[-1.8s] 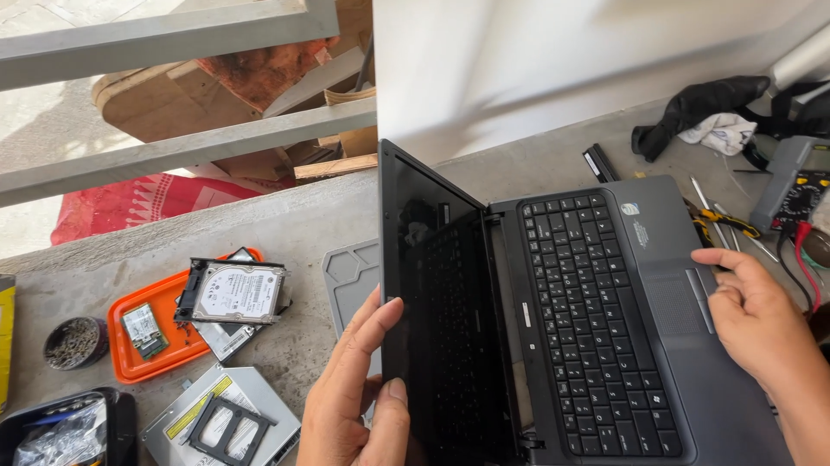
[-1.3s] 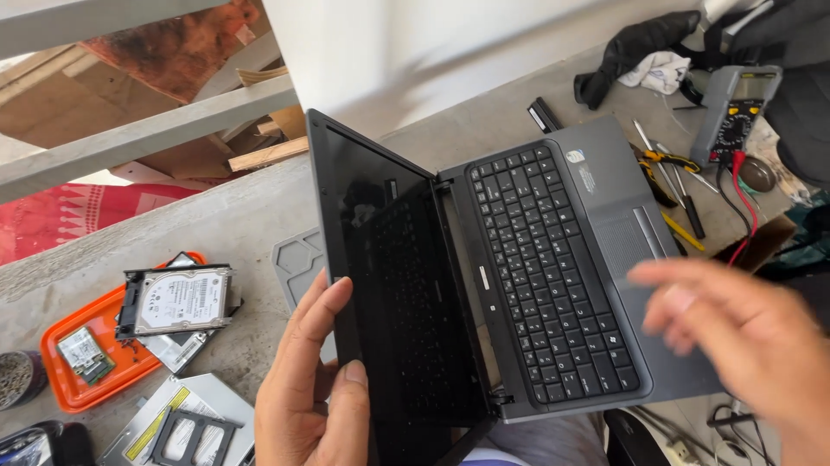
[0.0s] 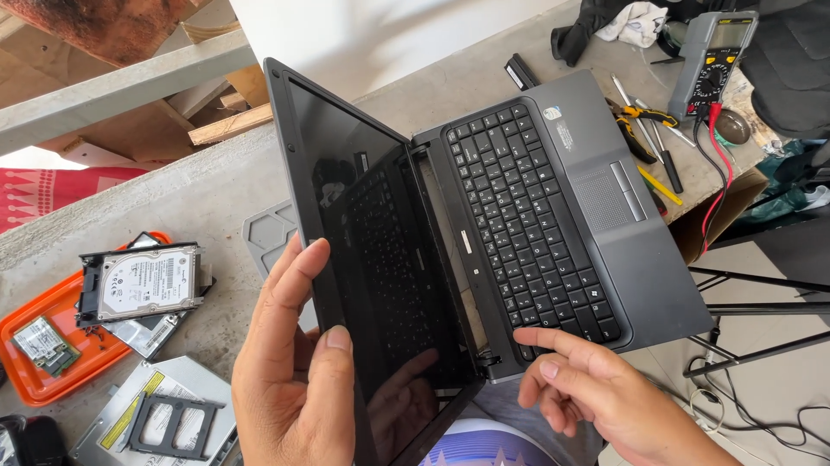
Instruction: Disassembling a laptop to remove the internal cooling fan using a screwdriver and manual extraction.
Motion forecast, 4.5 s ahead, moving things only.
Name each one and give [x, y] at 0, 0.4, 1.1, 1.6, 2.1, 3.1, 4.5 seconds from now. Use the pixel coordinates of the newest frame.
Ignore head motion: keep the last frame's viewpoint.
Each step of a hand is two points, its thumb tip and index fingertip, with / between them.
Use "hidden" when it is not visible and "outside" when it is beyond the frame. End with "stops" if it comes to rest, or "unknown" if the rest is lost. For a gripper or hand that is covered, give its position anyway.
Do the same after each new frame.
laptop: [480, 246] [482, 244] [459, 263] [496, 243] [497, 240] [497, 243] [366, 271]
left hand: [335, 344]/[332, 253] [341, 345]/[334, 253] [321, 347]/[316, 258] [312, 329]/[268, 243] [302, 315]/[281, 259] [309, 310]/[289, 250] [295, 343]/[306, 312]
right hand: [541, 365]/[512, 338] [531, 380]/[517, 323] [609, 321]/[592, 297] [683, 255]/[661, 230] [698, 256]/[681, 218] [699, 258]/[682, 220] [296, 401]/[306, 364]

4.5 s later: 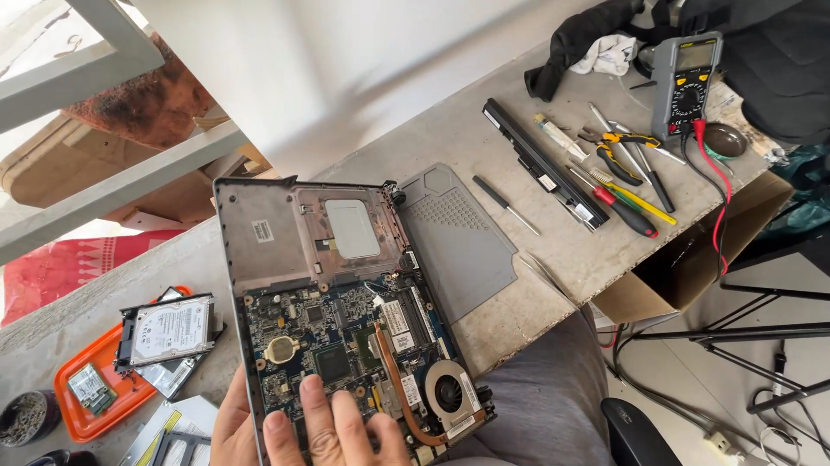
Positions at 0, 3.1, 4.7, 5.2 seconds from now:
laptop: [340, 317] [390, 294] [393, 294] [386, 300]
right hand: [268, 443]/[272, 408] [513, 375]/[503, 279] [508, 360]/[504, 268] [497, 351]/[496, 267]

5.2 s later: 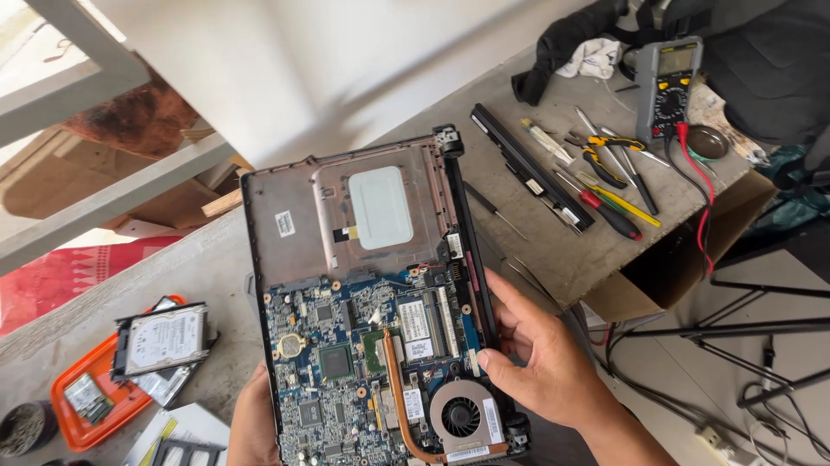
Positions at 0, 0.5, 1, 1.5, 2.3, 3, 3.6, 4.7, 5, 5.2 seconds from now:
laptop: [376, 304] [327, 295] [360, 317] [377, 315] [386, 304] [379, 310] [376, 301] [374, 303] stops
small gray-handled precision screwdriver: [493, 210] [493, 210] [493, 210] [493, 210] [493, 210] [493, 210] [493, 210] [490, 258] [467, 267] [459, 274]
left hand: [296, 378]/[301, 343] [250, 368]/[243, 304] [222, 345]/[282, 328] [270, 332]/[287, 354] [307, 336]/[316, 363] [292, 374]/[305, 383] [337, 364]/[312, 344] [323, 362]/[315, 343] [309, 357]/[316, 343] [306, 358]/[314, 343]
right hand: [483, 353]/[482, 270] [435, 334]/[435, 270] [453, 301]/[451, 269] [456, 283]/[457, 257] [450, 257]/[446, 239] [456, 278]/[449, 261] [518, 252]/[510, 240] [496, 249]/[520, 199] [471, 264]/[486, 217] [460, 274]/[474, 225]

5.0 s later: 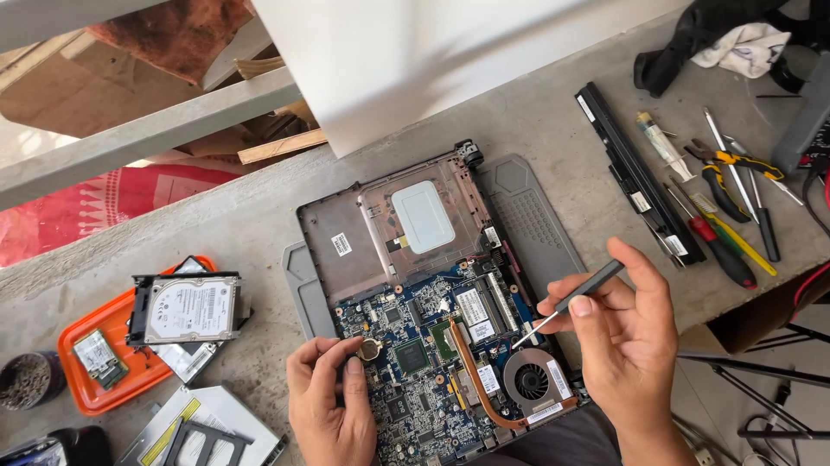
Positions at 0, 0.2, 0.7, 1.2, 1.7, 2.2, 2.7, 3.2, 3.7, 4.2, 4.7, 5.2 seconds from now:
small gray-handled precision screwdriver: [569, 300] [560, 309] [582, 309] [598, 319] [573, 354] [636, 380] [640, 381] [635, 358] [647, 373] [570, 346] [590, 342] [598, 362]
left hand: [354, 359]/[362, 343] [351, 361]/[361, 343] [355, 361]/[361, 343] [355, 363]/[359, 344] [343, 372]/[346, 349] [348, 376]/[348, 356] [358, 374]/[354, 355] stops
right hand: [581, 303]/[610, 246] [567, 313]/[596, 256] [587, 311]/[626, 259] [605, 320]/[646, 269] [576, 355]/[608, 299] [637, 375]/[673, 328] [653, 390]/[697, 342] [637, 367]/[684, 325] [658, 383]/[706, 362] [578, 358]/[606, 331] [586, 356]/[636, 319] [593, 373]/[640, 343]

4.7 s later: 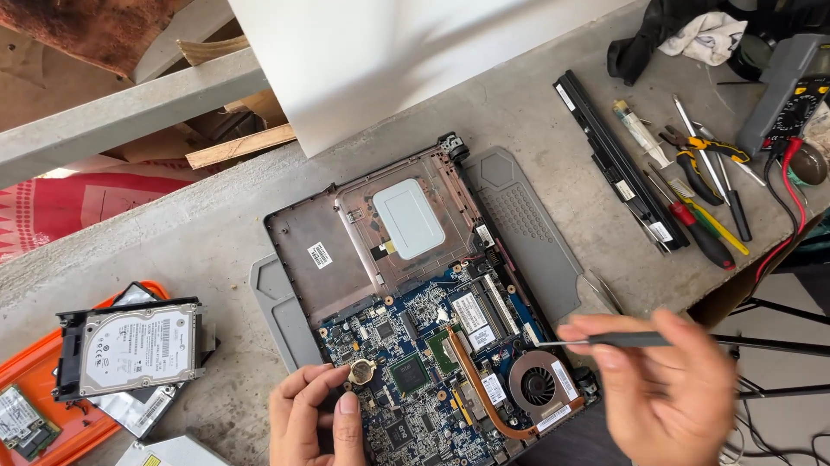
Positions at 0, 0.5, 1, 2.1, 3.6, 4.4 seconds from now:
laptop: [421, 317] [421, 315] [422, 318] [426, 324] [443, 331] [448, 349]
small gray-handled precision screwdriver: [604, 340] [611, 360] [587, 428] [578, 458] [601, 455] [600, 442]
left hand: [350, 395]/[348, 373] [349, 394]/[347, 373] [351, 395]/[349, 374] [350, 398]/[350, 376] [509, 371]/[504, 389] [519, 371]/[528, 348]
right hand: [601, 356]/[659, 315] [606, 373]/[661, 338] [595, 437]/[641, 414] outside [562, 454]/[571, 437] [565, 446]/[577, 417]

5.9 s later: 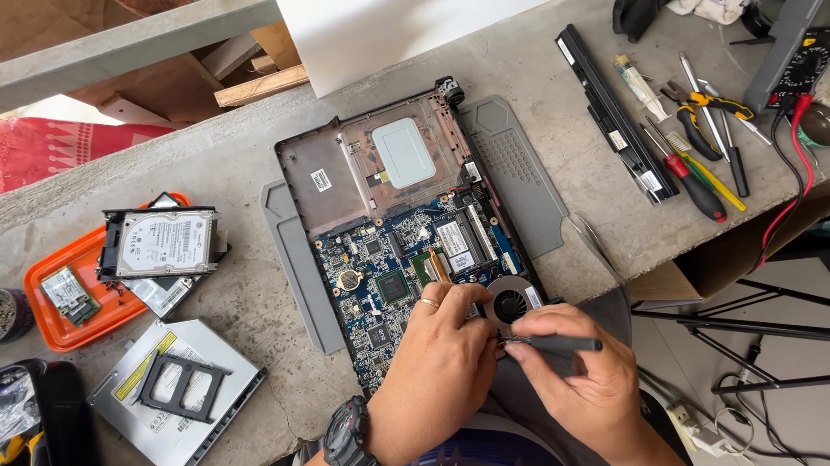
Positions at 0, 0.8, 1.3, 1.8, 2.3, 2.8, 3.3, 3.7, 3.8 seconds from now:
laptop: [412, 239] [412, 239] [422, 244] [422, 244] [422, 244] [407, 240] [415, 232] [424, 225] [426, 223]
small gray-handled precision screwdriver: [550, 343] [574, 334] [585, 315] [546, 289] [647, 308] [640, 313] [655, 300] [645, 297] [645, 297]
left hand: [490, 333]/[483, 345] [506, 341]/[501, 332] [324, 278]/[331, 261] [101, 306]/[124, 289] [468, 368]/[458, 354] [452, 381]/[449, 356] [470, 366]/[461, 359] [467, 317]/[462, 306] [465, 310]/[462, 297]
right hand: [512, 343]/[522, 327] [537, 338]/[563, 310] [547, 319]/[566, 290] [528, 297]/[546, 262] [613, 316]/[640, 286] [608, 324]/[631, 290] [622, 312]/[644, 279] [619, 307]/[633, 275] [617, 307]/[632, 278]

